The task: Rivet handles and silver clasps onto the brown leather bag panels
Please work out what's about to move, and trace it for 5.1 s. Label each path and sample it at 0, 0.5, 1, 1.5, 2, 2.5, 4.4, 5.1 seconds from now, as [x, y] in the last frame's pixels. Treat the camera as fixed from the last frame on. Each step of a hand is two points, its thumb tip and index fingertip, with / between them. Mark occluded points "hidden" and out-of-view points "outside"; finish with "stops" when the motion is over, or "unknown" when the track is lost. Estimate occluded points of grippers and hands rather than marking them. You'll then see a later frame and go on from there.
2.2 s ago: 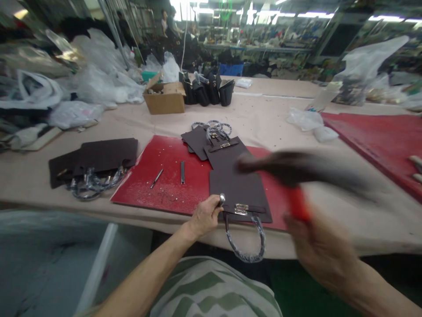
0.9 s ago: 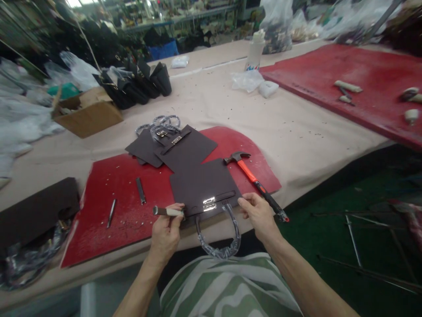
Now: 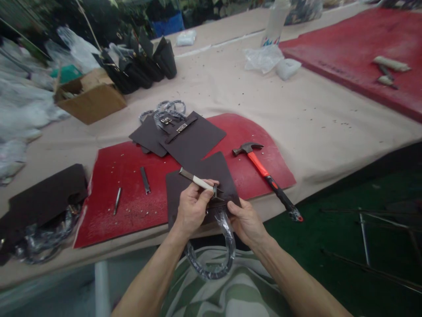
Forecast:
claw hammer with orange and black handle: [266, 176] [266, 176] [266, 176] [266, 176] [266, 176] [267, 182] [261, 165] [261, 165]
brown leather bag panel with wrapped handle: [201, 189] [197, 189] [194, 193] [194, 194] [190, 191] [189, 191] [191, 187] [188, 186]
two-pronged metal punch: [197, 180] [196, 183] [197, 181] [204, 183] [212, 189] [216, 190] hidden [120, 173]
left hand: [213, 188]/[214, 185] [211, 190]/[213, 188] [210, 191]/[213, 187] [211, 194]/[215, 189] [215, 196]/[218, 192] [217, 197]/[221, 193] unknown
right hand: [227, 203]/[223, 202] [222, 201]/[219, 201] [222, 210]/[222, 214] [218, 209]/[219, 210] [229, 202]/[232, 212] [264, 185]/[266, 182] [228, 205]/[228, 197] [218, 199]/[211, 195]

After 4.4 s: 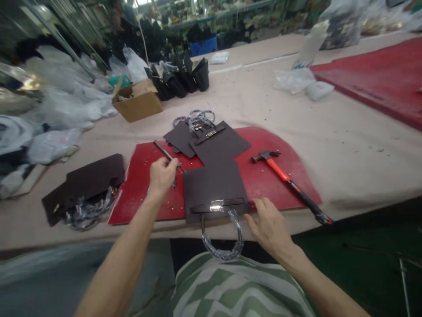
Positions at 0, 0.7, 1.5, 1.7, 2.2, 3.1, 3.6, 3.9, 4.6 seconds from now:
right hand: [249, 213]/[250, 205] [240, 205]/[233, 200] [245, 211]/[230, 208] [246, 210]/[231, 208] [248, 201]/[235, 192] stops

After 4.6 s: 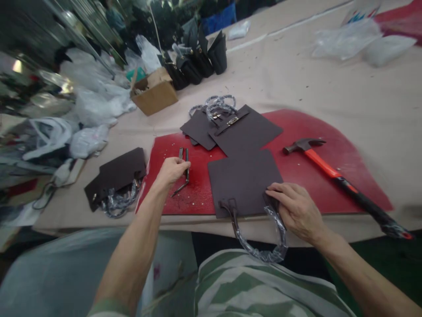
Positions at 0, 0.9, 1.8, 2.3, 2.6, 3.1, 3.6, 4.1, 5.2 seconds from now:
brown leather bag panel with wrapped handle: [245, 182] [245, 184] [246, 184] [247, 193] [248, 194] [246, 189] stops
flat dark metal punch: [187, 166] [182, 179] [223, 188] [231, 193] [232, 194] [224, 197] stops
left hand: [190, 165]/[187, 168] [186, 184]/[182, 190] [229, 189]/[222, 182] [238, 194]/[231, 191] [238, 196]/[231, 192] [231, 196]/[223, 193] [232, 198]/[224, 195] [234, 201]/[231, 197] [231, 201]/[227, 199]
right hand: [280, 200]/[265, 194] [280, 202]/[265, 194] [289, 218]/[267, 223] [267, 229]/[255, 228] [253, 218]/[250, 233] [245, 218]/[245, 231] [247, 217]/[248, 233] stops

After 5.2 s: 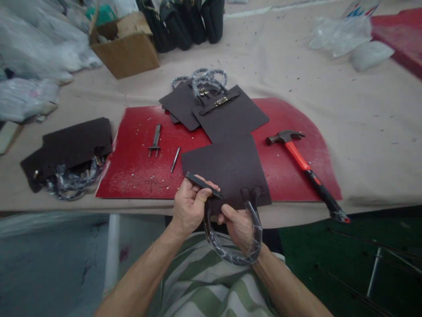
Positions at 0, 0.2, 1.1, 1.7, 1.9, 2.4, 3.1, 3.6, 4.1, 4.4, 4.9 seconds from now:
claw hammer with orange and black handle: [306, 168] [306, 168] [306, 168] [306, 168] [306, 168] [306, 168] [346, 180] outside [310, 184] [303, 187] [303, 187]
flat dark metal punch: [203, 184] [204, 184] [207, 186] [217, 175] [220, 177] [227, 185] [228, 183] [227, 180] [226, 184] [222, 186] [217, 182]
left hand: [210, 186]/[206, 183] [211, 186]/[208, 184] [214, 190]/[212, 185] [222, 180]/[221, 175] [223, 184]/[225, 180] [228, 190]/[231, 186] [228, 189]/[231, 185] [227, 189]/[231, 185] [228, 189]/[231, 186] [226, 189]/[229, 187] [222, 186]/[225, 185]

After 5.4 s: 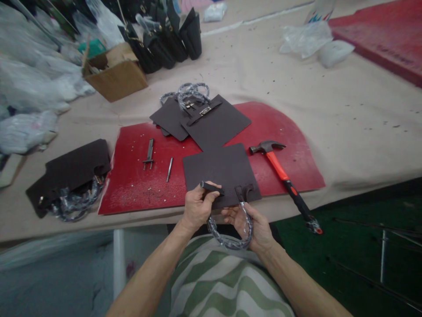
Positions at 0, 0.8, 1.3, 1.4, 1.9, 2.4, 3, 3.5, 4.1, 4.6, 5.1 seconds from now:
claw hammer with orange and black handle: [284, 179] [284, 179] [285, 183] [292, 182] [299, 208] [296, 176] [281, 178] stops
flat dark metal punch: [211, 188] [218, 190] [222, 186] [224, 185] [226, 187] [223, 187] [185, 169] [153, 169] [152, 174] [151, 179] [151, 179]
thin silver hole punch: [169, 169] [169, 169] [169, 169] [169, 169] [169, 169] [169, 169] [169, 169] [169, 169] [174, 167] [211, 180] [215, 182]
left hand: [216, 191]/[220, 188] [223, 192]/[224, 190] [225, 192]/[226, 190] [225, 192]/[227, 190] [226, 192]/[228, 190] [225, 192]/[226, 190] [192, 173]/[191, 171] [152, 174]/[150, 176] [178, 161]/[176, 166] [212, 179]/[210, 179] [216, 184]/[220, 185]
right hand: [242, 202]/[231, 201] [243, 218]/[249, 235] [280, 182]/[282, 181] [277, 183]/[280, 181] [285, 209]/[297, 221] [286, 170]/[291, 186] [234, 202]/[231, 178] stops

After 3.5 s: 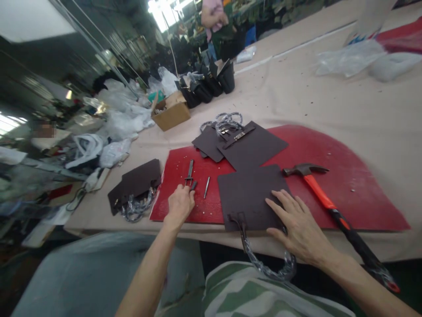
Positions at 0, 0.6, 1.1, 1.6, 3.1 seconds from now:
claw hammer with orange and black handle: [331, 209] [331, 209] [331, 209] [331, 209] [344, 224]
flat dark metal punch: [193, 187] [192, 191] [191, 195] stops
thin silver hole punch: [206, 187] [212, 187] [246, 203] [251, 205] [257, 211]
left hand: [192, 191]/[190, 193] [215, 182]/[213, 186] [248, 202]/[246, 202] [252, 208]/[256, 208] [259, 215]/[262, 214]

